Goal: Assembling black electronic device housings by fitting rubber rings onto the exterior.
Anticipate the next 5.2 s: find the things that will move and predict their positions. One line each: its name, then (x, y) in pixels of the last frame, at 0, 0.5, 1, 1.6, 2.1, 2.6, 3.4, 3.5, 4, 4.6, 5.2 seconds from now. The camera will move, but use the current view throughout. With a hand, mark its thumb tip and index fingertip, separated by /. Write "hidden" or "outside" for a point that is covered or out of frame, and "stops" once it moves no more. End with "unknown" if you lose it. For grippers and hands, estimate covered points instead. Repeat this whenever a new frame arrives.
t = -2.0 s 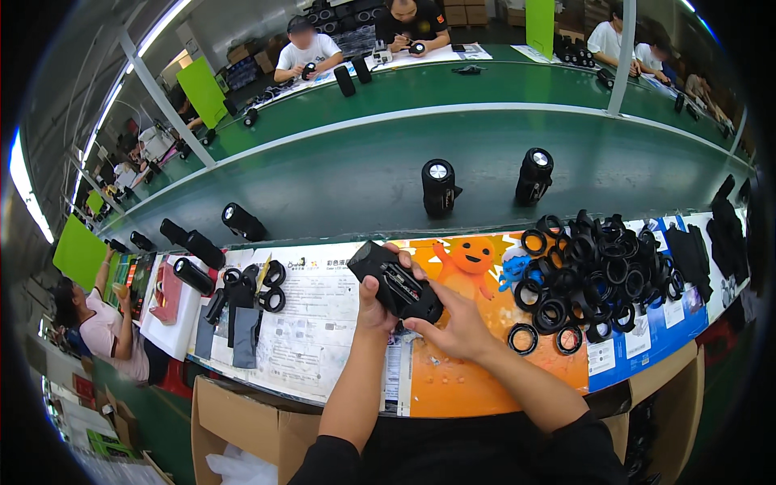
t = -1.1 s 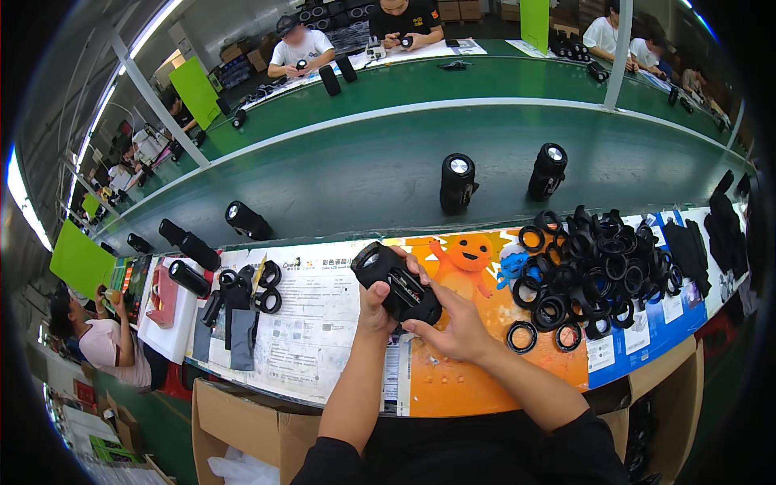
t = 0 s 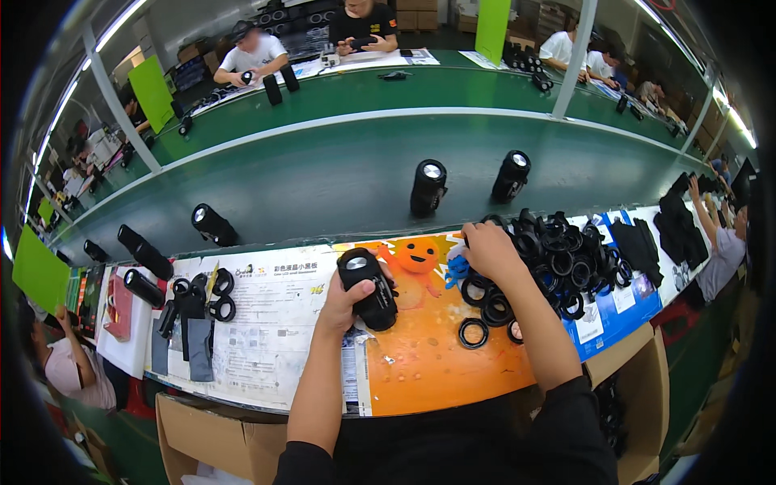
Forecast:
black cylindrical speaker: (367, 289) (352, 290) (352, 293) (348, 295) (339, 291) (331, 288) (381, 297) (388, 300) (396, 199) (415, 169) (415, 169)
black cylindrical speaker: (428, 188) (428, 188) (428, 188) (428, 188) (428, 188) (428, 188) (428, 188) (428, 188) (504, 184) (449, 214) (371, 256)
black rubber ring: (473, 235) (406, 269) (397, 247) (361, 264) (362, 264) (359, 265) hidden hidden hidden hidden hidden
left hand: (371, 282)/(374, 254) (358, 276)/(367, 253) (385, 285)/(377, 256) (391, 288)/(383, 257) (394, 291)/(380, 250) (395, 292)/(383, 251) (389, 307)/(378, 276) (390, 312)/(375, 276) (379, 225)/(361, 195) (405, 204)/(395, 179) (343, 253)/(364, 238)
right hand: (467, 247)/(469, 234) (414, 277)/(409, 269) (410, 245)/(403, 240) (393, 271)/(385, 265) (409, 278)/(363, 272) (409, 282)/(363, 278) (316, 280)/(332, 283) (320, 269)/(330, 272) (493, 182)/(504, 156) (433, 229)/(455, 183) (374, 308)/(389, 267)

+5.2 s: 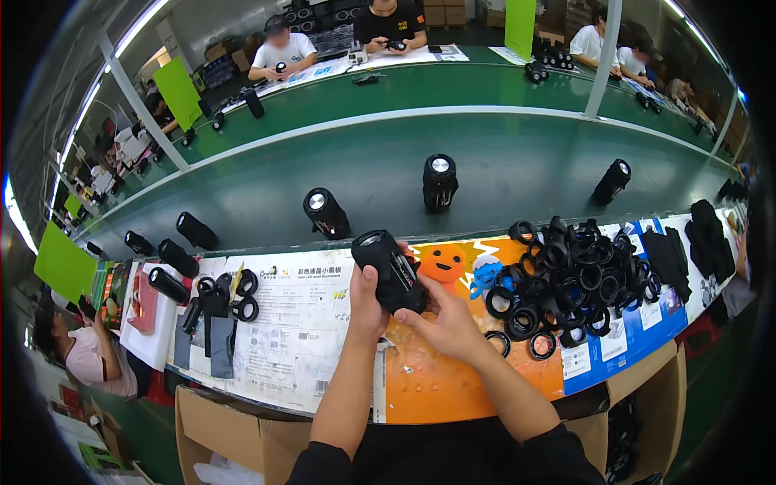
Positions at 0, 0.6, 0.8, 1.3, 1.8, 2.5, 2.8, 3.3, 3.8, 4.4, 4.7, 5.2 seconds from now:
black cylindrical speaker: (389, 273) (365, 284) (363, 284) (368, 283) (371, 287) (382, 292) (373, 293) (373, 301) (369, 302) (356, 305) (376, 302) (371, 308)
black rubber ring: (523, 232) (523, 232) (523, 232) (523, 232) (523, 232) (535, 232) (498, 222) (402, 261) (401, 262) (397, 264) hidden hidden
left hand: (366, 262)/(389, 244) (352, 273)/(376, 244) (355, 287)/(381, 249) (377, 288)/(392, 252) (371, 282)/(385, 251) (403, 276)/(393, 252) (399, 274)/(403, 251) (420, 284)/(416, 256) (418, 287)/(418, 254) (419, 279)/(417, 254) (420, 286)/(418, 263) (415, 287)/(413, 265)
right hand: (395, 318)/(415, 274) (390, 325)/(413, 278) (390, 330)/(408, 286) (393, 327)/(413, 285) (391, 328)/(410, 286) (517, 227)/(525, 224) (491, 230)/(498, 223) (420, 264)/(420, 256) (424, 276)/(424, 264) (412, 275)/(387, 263) (338, 259)/(359, 272) (356, 254)/(365, 262)

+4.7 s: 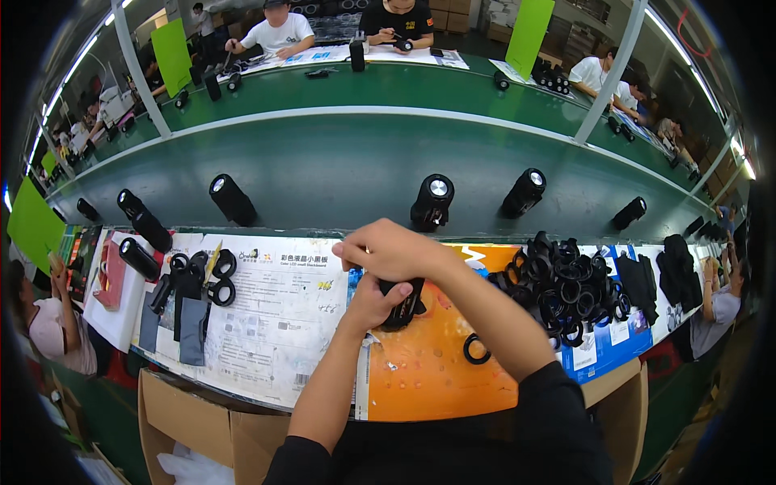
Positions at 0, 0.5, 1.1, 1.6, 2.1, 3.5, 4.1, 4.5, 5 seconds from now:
black cylindrical speaker: (400, 297) (394, 301) (403, 260) (411, 172) (490, 186) stops
black cylindrical speaker: (432, 201) (432, 201) (432, 201) (464, 203) (437, 265) (375, 278) (381, 279) (376, 276) (386, 279)
left hand: (410, 283)/(405, 260) (406, 283)/(401, 261) (402, 296)/(377, 254) (387, 195)/(385, 156) (413, 220)/(428, 211) (355, 275)/(378, 241) (385, 277)/(388, 248) (369, 263)/(381, 246) (395, 264)/(391, 250)
right hand: (333, 247)/(349, 263) (349, 245)/(356, 253) (444, 170)/(455, 154) (455, 208)/(474, 178) (434, 266)/(445, 218) (380, 319)/(404, 272) (384, 319)/(407, 269) (383, 315)/(404, 267) (476, 298)/(478, 287)

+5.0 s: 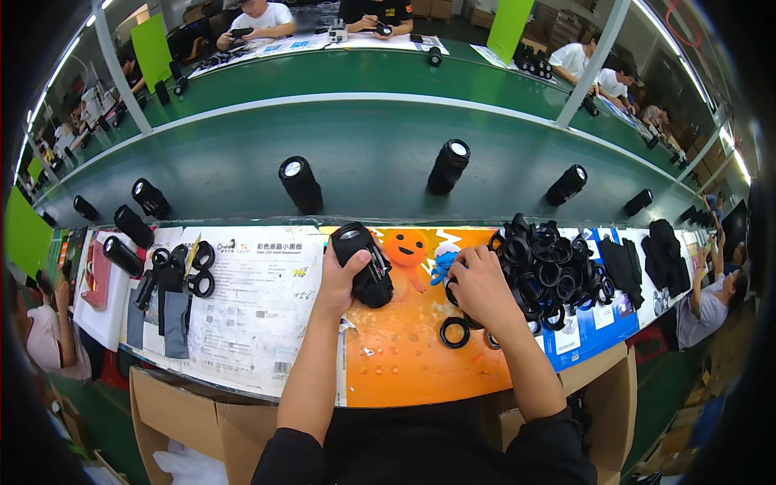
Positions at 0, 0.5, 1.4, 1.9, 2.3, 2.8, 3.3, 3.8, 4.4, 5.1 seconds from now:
black cylindrical speaker: (363, 264) (358, 263) (369, 272) (360, 276) (364, 275) (373, 274) (369, 256) (330, 167) (350, 157) (350, 157)
black cylindrical speaker: (301, 186) (301, 186) (301, 186) (301, 186) (301, 186) (301, 186) (301, 186) (391, 160) (367, 212) (334, 244)
black rubber ring: (458, 292) (417, 297) (378, 241) (375, 245) (378, 248) hidden hidden hidden hidden hidden
left hand: (369, 249)/(367, 235) (360, 245)/(366, 233) (403, 274)/(390, 240) (400, 270)/(385, 235) (404, 273)/(388, 236) (408, 281)/(394, 249) (382, 300)/(350, 252) (330, 180)/(320, 150) (353, 202)/(398, 211) (328, 234)/(343, 219)
right hand: (455, 282)/(456, 271) (420, 290)/(426, 280) (394, 242)/(397, 240) (398, 261)/(370, 243) (359, 236)/(357, 232) (341, 239)/(347, 243) (361, 183)/(361, 168) (393, 181)/(410, 146) (398, 223)/(392, 181) (360, 300)/(364, 261)

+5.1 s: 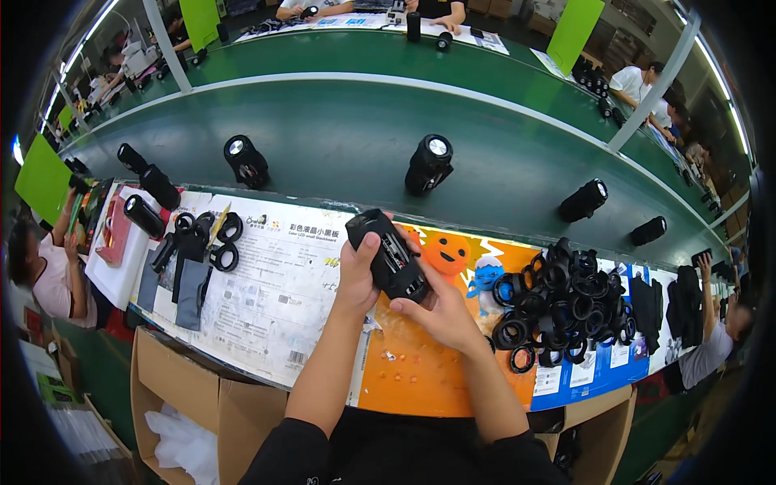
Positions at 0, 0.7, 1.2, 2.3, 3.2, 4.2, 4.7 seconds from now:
black cylindrical speaker: (387, 256) (380, 259) (389, 261) (393, 270) (389, 270) (405, 278) (397, 283)
black rubber ring: hidden hidden hidden hidden (447, 255) (424, 244) (419, 248)
black rubber ring: (509, 290) (509, 290) (509, 290) (496, 289) (470, 278) stops
left hand: (372, 231)/(388, 215) (363, 260)/(395, 219) (372, 263)/(406, 233) (402, 240)/(396, 225) (399, 239)/(404, 227) (433, 272)/(420, 235) (431, 268)/(423, 233)
right hand: (393, 305)/(402, 262) (392, 309)/(409, 260) (398, 311)/(417, 259) (502, 279)/(503, 271) (465, 246)/(450, 236) (441, 244)/(437, 240) (438, 264)/(419, 246)

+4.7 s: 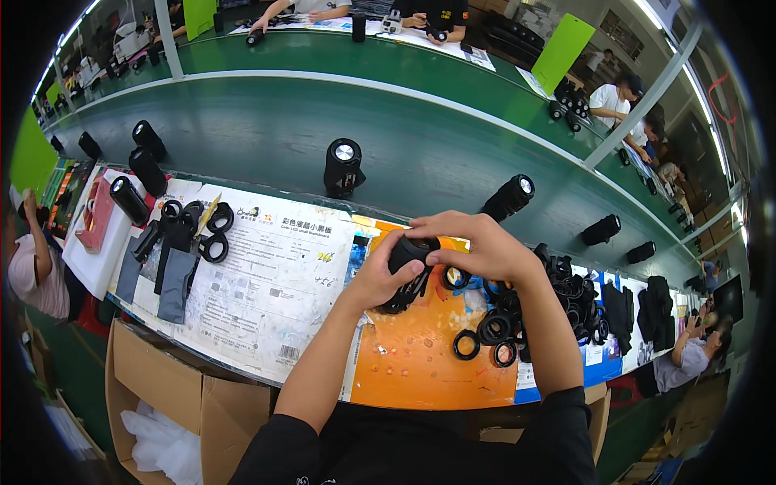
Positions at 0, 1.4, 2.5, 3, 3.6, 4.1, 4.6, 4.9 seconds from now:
black cylindrical speaker: (406, 272) (412, 263) (489, 178) (520, 185) stops
black cylindrical speaker: (343, 167) (343, 167) (418, 170) (422, 217) (384, 245) (389, 245) stops
left hand: (425, 264)/(415, 232) (401, 243)/(410, 231) (417, 189)/(402, 151) (399, 204)/(380, 194) (352, 221)/(358, 209) (351, 245)/(369, 210) (350, 243)/(374, 215) (354, 235)/(371, 217)
right hand: (435, 259)/(418, 241) (422, 187)/(404, 189) (471, 180)/(484, 157) (410, 260)/(443, 211) (384, 290)/(411, 245) (385, 297)/(408, 252) stops

